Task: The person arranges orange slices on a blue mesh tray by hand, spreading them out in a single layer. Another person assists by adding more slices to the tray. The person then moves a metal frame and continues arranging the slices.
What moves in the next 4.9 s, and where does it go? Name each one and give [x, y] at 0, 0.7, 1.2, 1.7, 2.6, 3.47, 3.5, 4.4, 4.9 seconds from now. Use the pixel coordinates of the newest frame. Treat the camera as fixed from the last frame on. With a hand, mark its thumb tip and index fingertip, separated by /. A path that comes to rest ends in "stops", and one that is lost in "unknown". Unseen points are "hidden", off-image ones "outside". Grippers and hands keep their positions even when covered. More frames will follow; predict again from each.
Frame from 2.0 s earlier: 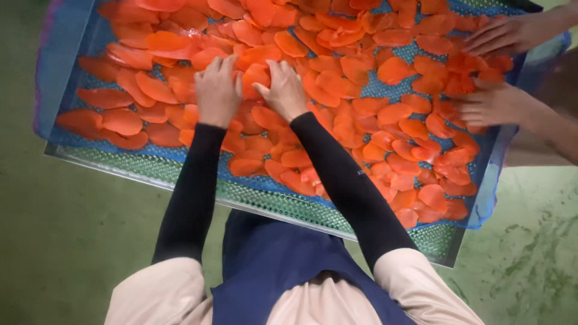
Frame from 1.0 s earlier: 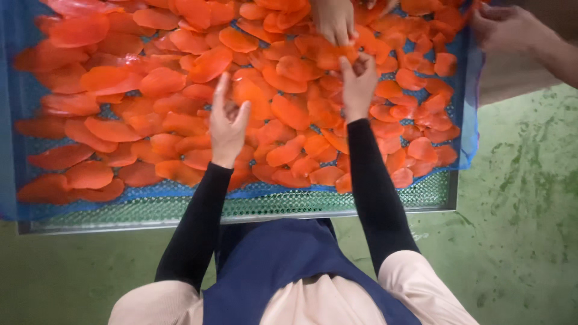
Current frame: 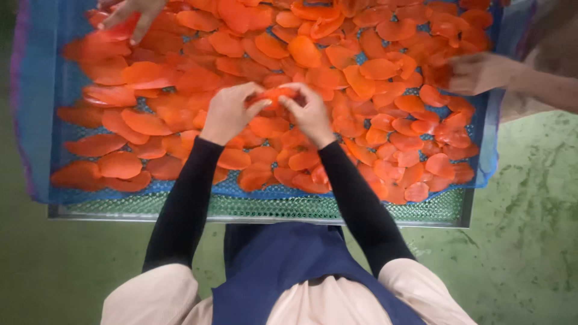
orange slice: [274, 97] [360, 71] hidden hidden hidden hidden hidden hidden hidden
orange slice: hidden hidden hidden [253, 14] [294, 77] [396, 112] [399, 113] [489, 117] [483, 109]
left hand: [266, 104]/[264, 93] [268, 112]/[268, 109] [246, 40]/[241, 26] [247, 19]/outside [294, 86]/[292, 75] [411, 113]/[389, 119] [414, 113]/[392, 120] [500, 122]/[489, 117] [470, 118]/[483, 104]
right hand: [279, 97]/[280, 84] [379, 65]/[373, 63] [307, 81]/[307, 78] [300, 45]/[312, 29] [310, 101]/[315, 88] [405, 114]/[407, 100] [398, 126]/[400, 111] [472, 138]/[477, 126] [440, 143]/[459, 132]

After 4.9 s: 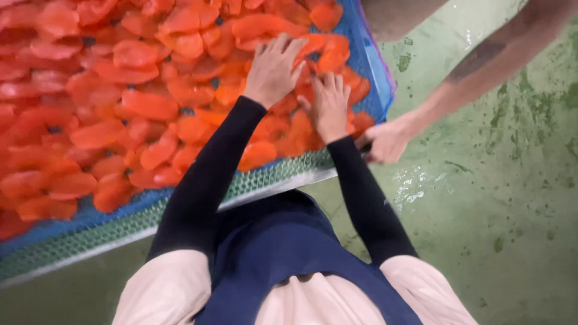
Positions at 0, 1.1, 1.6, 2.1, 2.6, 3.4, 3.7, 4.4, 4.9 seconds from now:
left hand: [302, 62]/[305, 39] outside [3, 273]/[18, 269] [49, 299]/[58, 300] [43, 321]/[58, 316] [34, 315]/[55, 302] [40, 315]/[60, 304] [52, 304]/[72, 290] [52, 306]/[69, 289]
right hand: [299, 99]/[313, 80] [261, 171]/[268, 171] [260, 173]/[274, 179] [274, 228]/[284, 235] [280, 225]/[283, 227] [272, 221]/[277, 224] [275, 222]/[281, 223] [281, 212]/[285, 213] [280, 216]/[284, 217]

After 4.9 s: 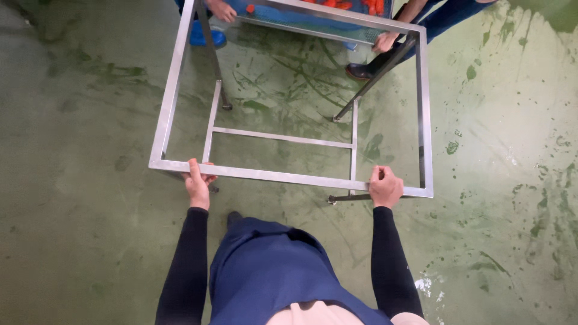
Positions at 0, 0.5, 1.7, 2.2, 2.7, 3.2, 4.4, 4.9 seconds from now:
bunch of orange slices: hidden hidden hidden hidden hidden [301, 115] [295, 103] [309, 103]
left hand: [192, 159]/[196, 162] [190, 159]/[193, 162] [198, 226]/[201, 228] [222, 225]/[218, 227] [237, 220]/[236, 213] [280, 199]/[285, 172] [278, 81]/[256, 83] [320, 88]/[294, 74]
right hand: [376, 166]/[377, 171] [375, 167]/[376, 171] [329, 204]/[325, 208] [302, 214]/[299, 218] [298, 216]/[295, 219] [343, 166]/[354, 152] [326, 99]/[331, 99] [321, 89]/[332, 74]

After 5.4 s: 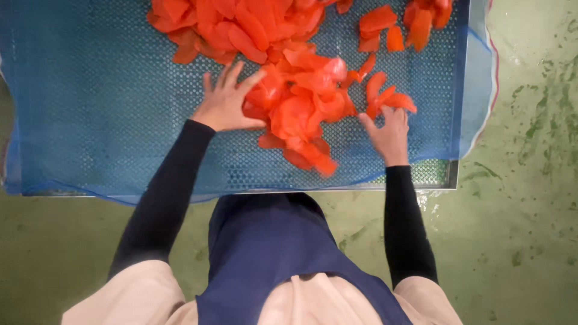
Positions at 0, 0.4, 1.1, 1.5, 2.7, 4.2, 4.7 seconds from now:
bunch of orange slices: [298, 99] [302, 104] [279, 73] [199, 92] stops
small bunch of orange slices: hidden hidden [148, 109] [87, 120] [103, 129] [30, 130] hidden
orange slice: hidden hidden hidden hidden [168, 137] [165, 142] [174, 155]
left hand: [265, 128]/[264, 71] [288, 119]/[282, 76] [138, 123]/[131, 113] [83, 135]/[74, 119] [80, 169]/[78, 159] [14, 126]/[12, 122] [67, 174]/[49, 173]
right hand: [362, 116]/[378, 111] [292, 152]/[303, 101] [263, 77]/[267, 74] [226, 98]/[219, 88] [133, 146]/[138, 138] [141, 144]/[136, 135] [156, 139]/[143, 116]

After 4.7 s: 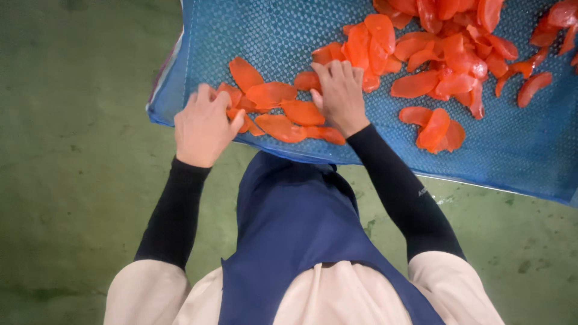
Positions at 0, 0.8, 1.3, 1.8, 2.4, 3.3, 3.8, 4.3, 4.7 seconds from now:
bunch of orange slices: [366, 47] [366, 47] [366, 47] [417, 27] [358, 40] hidden hidden hidden hidden
orange slice: hidden hidden hidden hidden hidden [310, 28] [320, 15] [322, 7] [282, 29]
left hand: [240, 114]/[224, 110] [291, 88]/[299, 74] [308, 90]/[308, 64] [424, 31]/[434, 11] [257, 71]/[251, 52] [248, 15]/outside [262, 30]/[266, 1] outside [245, 30]/[256, 17]
right hand: [313, 93]/[315, 66] [322, 93]/[320, 85] [356, 111]/[365, 96] [466, 27]/[463, 7] [355, 47]/[357, 34] [310, 45]/[313, 23] [335, 14]/[330, 6] [336, 8]/outside [319, 68]/[325, 50]

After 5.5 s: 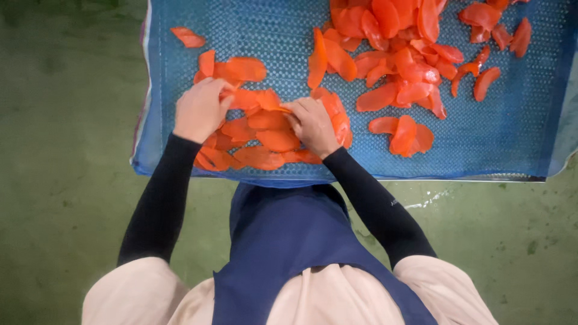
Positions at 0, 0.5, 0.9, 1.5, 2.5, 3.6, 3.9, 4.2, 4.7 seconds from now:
orange slice: hidden hidden hidden hidden hidden [272, 23] [272, 4] [271, 26] [271, 26]
left hand: [232, 99]/[229, 91] [248, 84]/[252, 54] [247, 76]/[251, 60] [332, 60]/[346, 20] [359, 21]/[368, 11] [256, 32]/[260, 21] [237, 27]/[242, 20] [232, 29]/[221, 26] [333, 41]/[345, 23]
right hand: [284, 115]/[284, 106] [320, 75]/[324, 74] [289, 86]/[285, 71] [346, 67]/[353, 55] [378, 33]/[384, 19] [259, 21]/[258, 8] [268, 12]/outside [346, 51]/[334, 20] [336, 70]/[346, 54]

